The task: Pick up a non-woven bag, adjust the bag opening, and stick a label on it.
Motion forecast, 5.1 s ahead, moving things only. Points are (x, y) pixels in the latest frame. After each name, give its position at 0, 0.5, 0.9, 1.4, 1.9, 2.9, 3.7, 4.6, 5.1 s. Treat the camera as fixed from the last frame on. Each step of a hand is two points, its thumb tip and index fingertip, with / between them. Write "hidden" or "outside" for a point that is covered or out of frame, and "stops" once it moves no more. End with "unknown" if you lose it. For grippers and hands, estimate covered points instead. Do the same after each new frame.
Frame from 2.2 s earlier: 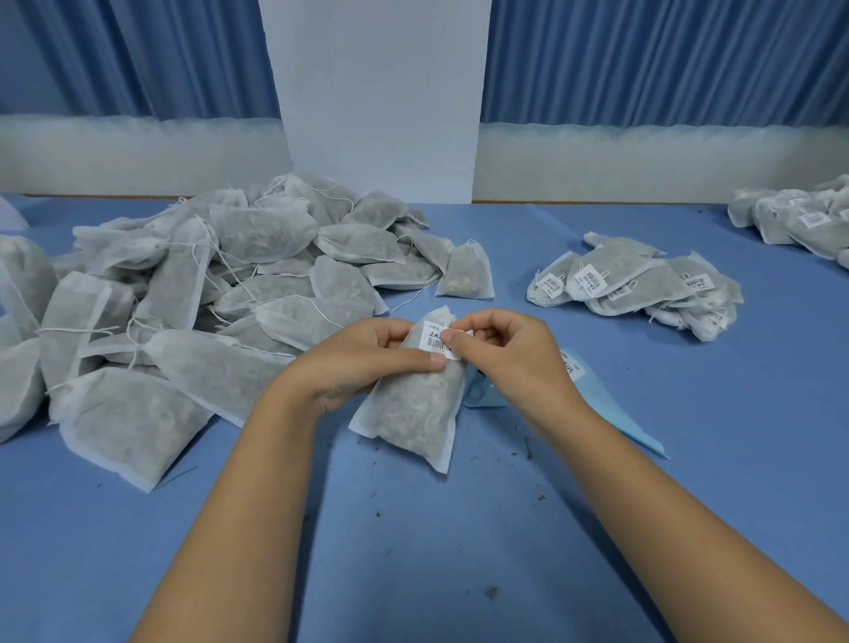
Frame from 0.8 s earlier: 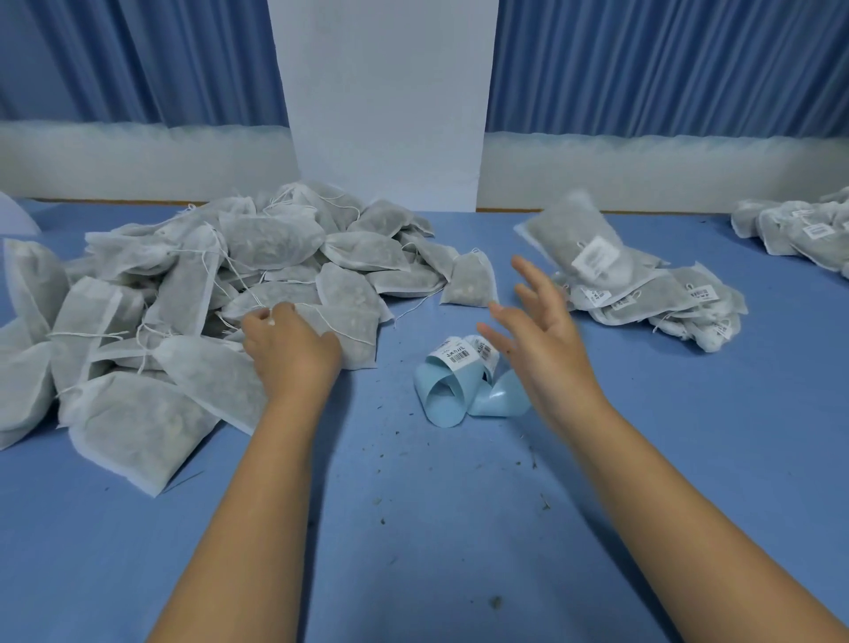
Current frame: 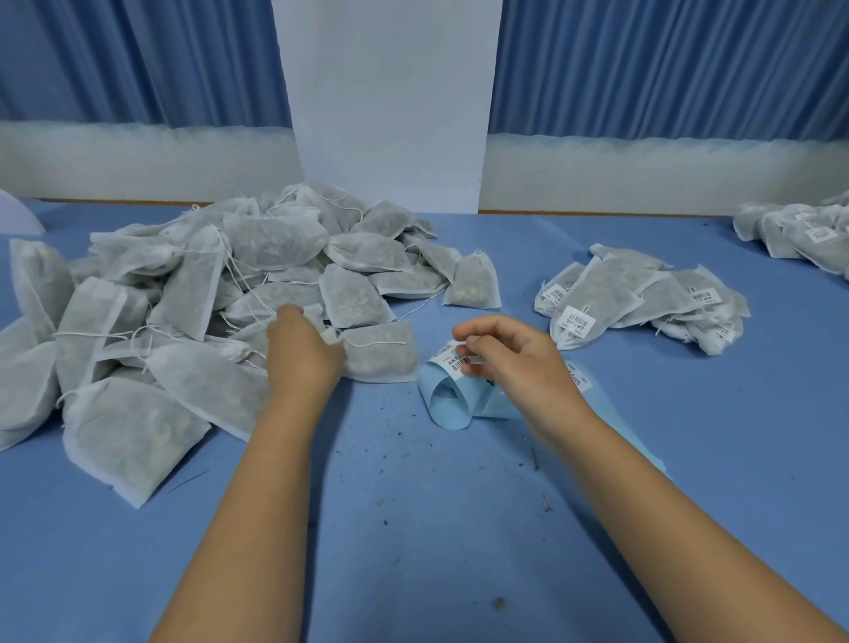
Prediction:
white non-woven drawstring bag: (371, 351) (393, 376) (422, 398) (422, 408) (375, 416) (398, 420) (402, 416) (397, 421) (394, 422)
left hand: (338, 339)/(298, 316) (380, 325)/(399, 256) (429, 361)/(443, 279) (432, 376)/(462, 291) (445, 341)/(440, 360) (441, 330)/(453, 350) (447, 330)/(456, 339) (448, 345)/(452, 353) (442, 334)/(453, 348)
right hand: (468, 340)/(451, 334) (458, 333)/(452, 325) (450, 327)/(437, 326) (450, 345)/(436, 327) (479, 313)/(468, 316) (469, 328)/(467, 308) (463, 348)/(460, 350) (460, 351)/(452, 354) (458, 340)/(450, 347)

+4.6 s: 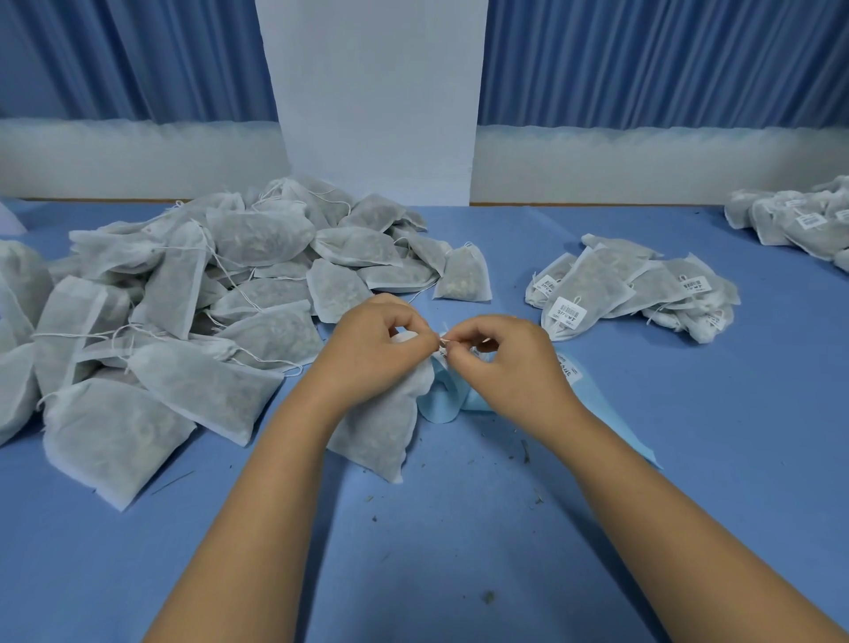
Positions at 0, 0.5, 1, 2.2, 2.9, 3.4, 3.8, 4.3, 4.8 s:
white non-woven drawstring bag: (382, 416) (380, 418) (385, 418) (382, 423) (380, 416) (398, 368) (414, 344) (355, 359) (388, 366)
left hand: (436, 338)/(440, 347) (429, 327)/(441, 341) (433, 329)/(453, 339) (445, 332)/(446, 359) (430, 323)/(436, 336) (383, 274)/(388, 289) (432, 296)/(425, 318) (366, 332)/(370, 336) (403, 342)/(410, 346)
right hand: (448, 345)/(440, 348) (445, 333)/(438, 340) (451, 334)/(438, 333) (478, 310)/(473, 319) (493, 286)/(479, 295) (414, 343)/(414, 348) (431, 329)/(430, 332) (451, 346)/(463, 347) (449, 369)/(457, 340)

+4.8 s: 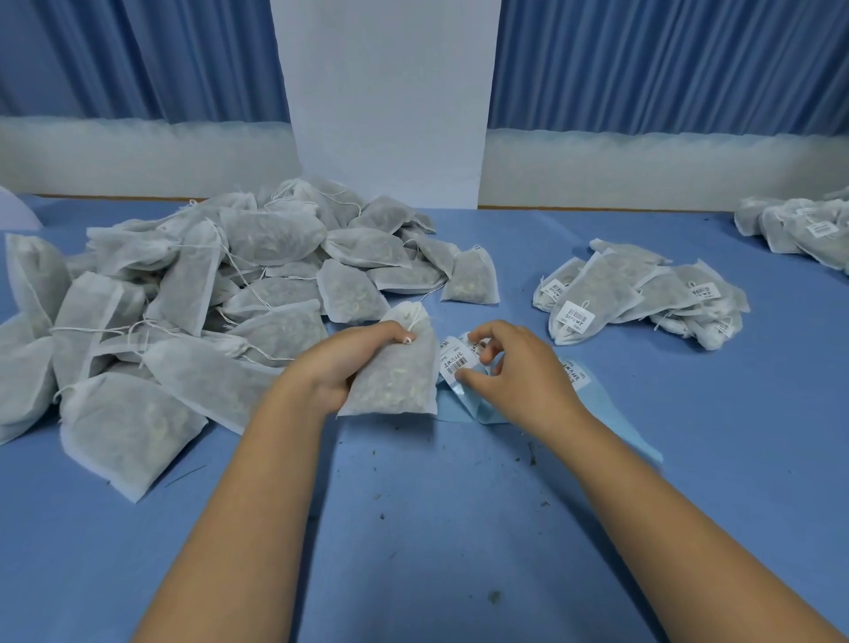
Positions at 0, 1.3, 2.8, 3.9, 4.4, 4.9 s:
white non-woven drawstring bag: (397, 366) (393, 360) (448, 368) (448, 363) (493, 262) (607, 252)
white barcode label: (456, 361) (476, 303) (457, 318) (459, 318) (533, 235) hidden
left hand: (412, 343)/(418, 347) (407, 335)/(417, 337) (467, 346)/(469, 325) (447, 296)/(464, 316) (368, 286)/(391, 314) (315, 352)/(294, 319)
right hand: (457, 370)/(466, 342) (496, 299)/(492, 291) (467, 312)/(462, 307) (466, 311)/(460, 313) (514, 292)/(511, 267) (505, 311)/(486, 301)

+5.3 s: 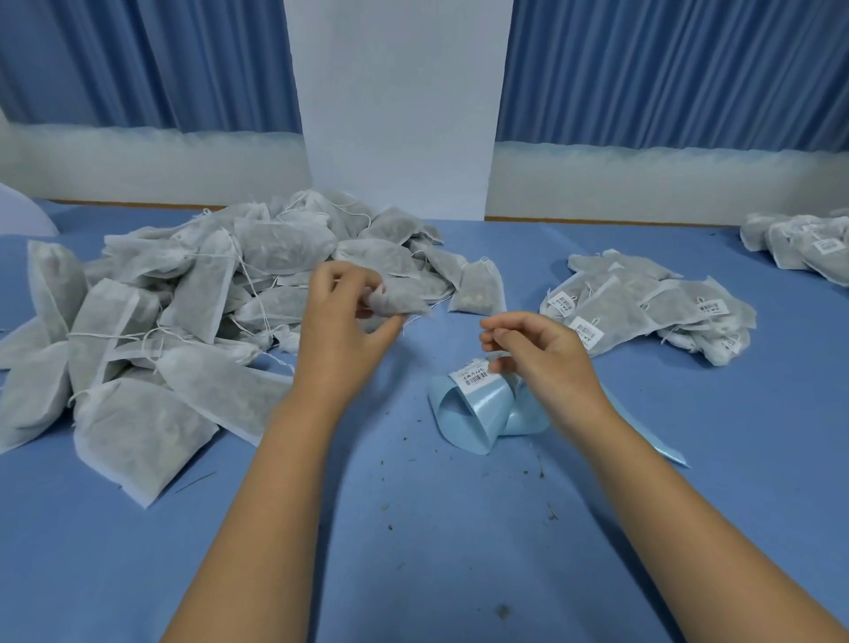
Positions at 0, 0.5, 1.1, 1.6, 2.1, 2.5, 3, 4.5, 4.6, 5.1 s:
white non-woven drawstring bag: (387, 300) (481, 354) (422, 377) (414, 405) (421, 409) (410, 439) (423, 432) stops
left hand: (397, 315)/(383, 291) (407, 336)/(448, 325) (433, 341)/(458, 325) (465, 342)/(473, 359) (450, 318)/(468, 309) (475, 355)/(492, 372) (461, 339)/(477, 358) (455, 352)/(465, 353) (455, 351)/(463, 356) (460, 339)/(476, 356)
right hand: (497, 331)/(481, 326) (498, 322)/(512, 279) (483, 337)/(473, 339) (490, 328)/(484, 325) (478, 346)/(474, 355) (485, 330)/(477, 326) (471, 344)/(467, 340) (469, 356)/(461, 367) (469, 355)/(461, 365) (479, 346)/(479, 339)

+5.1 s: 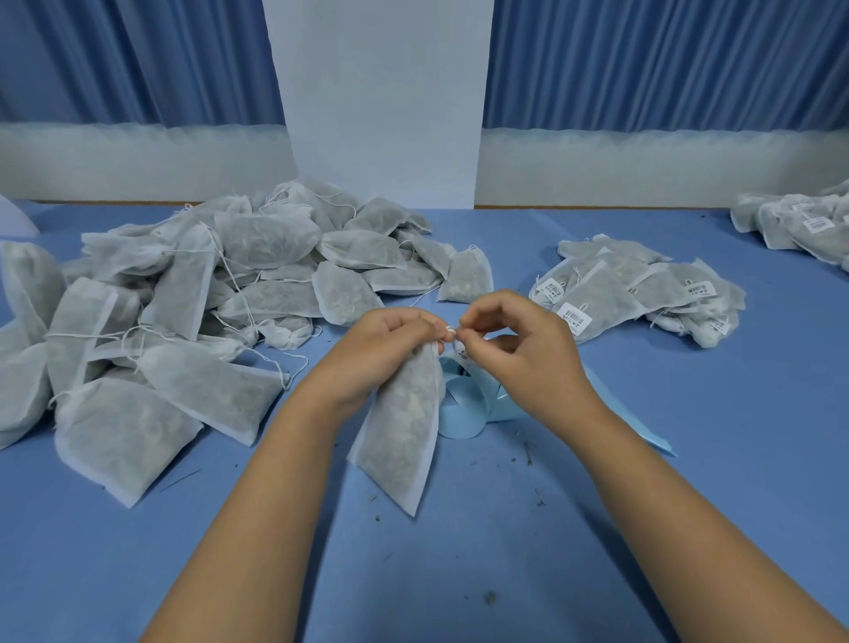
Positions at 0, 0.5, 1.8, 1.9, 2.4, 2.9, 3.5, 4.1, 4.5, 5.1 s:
white non-woven drawstring bag: (401, 428) (397, 427) (406, 407) (420, 382) (417, 374) (387, 349) (394, 352) (390, 349) (422, 387) (432, 375)
label roll with blue backing strip: (474, 394) (474, 394) (474, 394) (474, 394) (474, 394) (474, 394) (468, 394) (463, 389) (447, 381) (447, 381)
white barcode label: (466, 351) (466, 351) (466, 351) (466, 351) (466, 351) (466, 351) (456, 359) (443, 347) (457, 332) (477, 311)
left hand: (443, 328)/(459, 345) (463, 346)/(453, 342) (432, 315)/(417, 347) (411, 290)/(413, 324) (411, 274)/(397, 312) (402, 311)/(401, 323) (414, 317)/(438, 331) (411, 315)/(433, 331) (451, 353)/(447, 365) (444, 359)/(441, 361)
right hand: (462, 334)/(461, 327) (456, 329)/(455, 328) (486, 290)/(483, 292) (445, 326)/(444, 326) (423, 350)/(424, 355) (470, 335)/(472, 323) (460, 372)/(461, 349) (458, 352)/(456, 347) (477, 315)/(486, 272) (485, 307)/(482, 309)

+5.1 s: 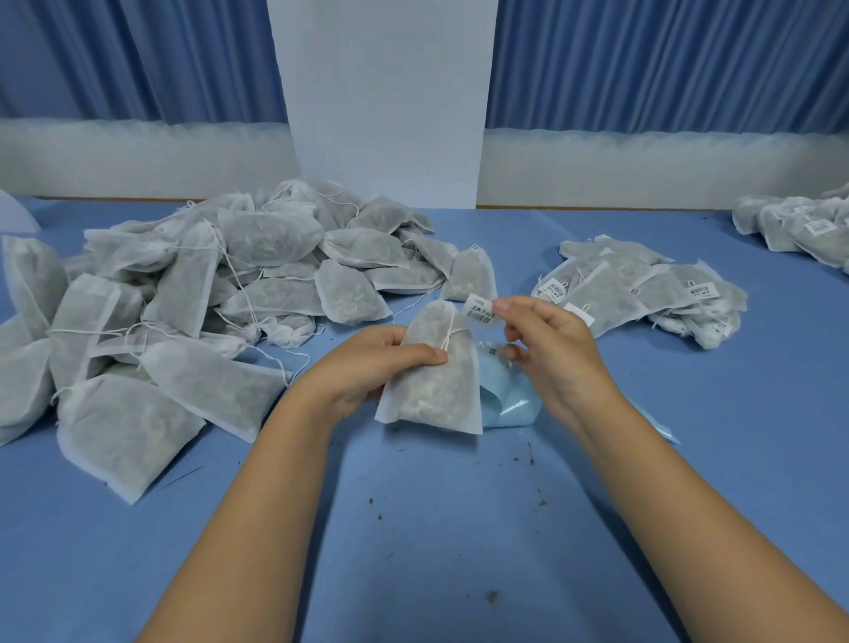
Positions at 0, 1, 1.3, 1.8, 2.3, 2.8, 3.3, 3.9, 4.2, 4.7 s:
white non-woven drawstring bag: (435, 374) (451, 379) (450, 359) (543, 232) (569, 276) stops
white non-woven drawstring bag: (350, 292) (350, 292) (350, 292) (350, 292) (366, 282) (432, 316) (406, 359) (398, 380) (400, 381) (390, 378)
white barcode label: (482, 310) (459, 335) (453, 317) (570, 243) (538, 288) stops
left hand: (447, 358)/(444, 360) (448, 327)/(460, 337) (442, 311)/(456, 326) (351, 315)/(354, 311) (342, 293)/(341, 303) (377, 318)/(366, 322) (369, 333)/(365, 322) (442, 342)/(447, 360) (442, 342)/(444, 359) (424, 309)/(444, 314)
right hand: (488, 306)/(486, 308) (467, 323)/(463, 334) (461, 337)/(476, 324) (515, 293)/(540, 245) (488, 326)/(475, 314) (489, 316)/(486, 292) (498, 355)/(465, 336) (475, 326)/(458, 318) (455, 339)/(451, 353) (448, 344)/(441, 343)

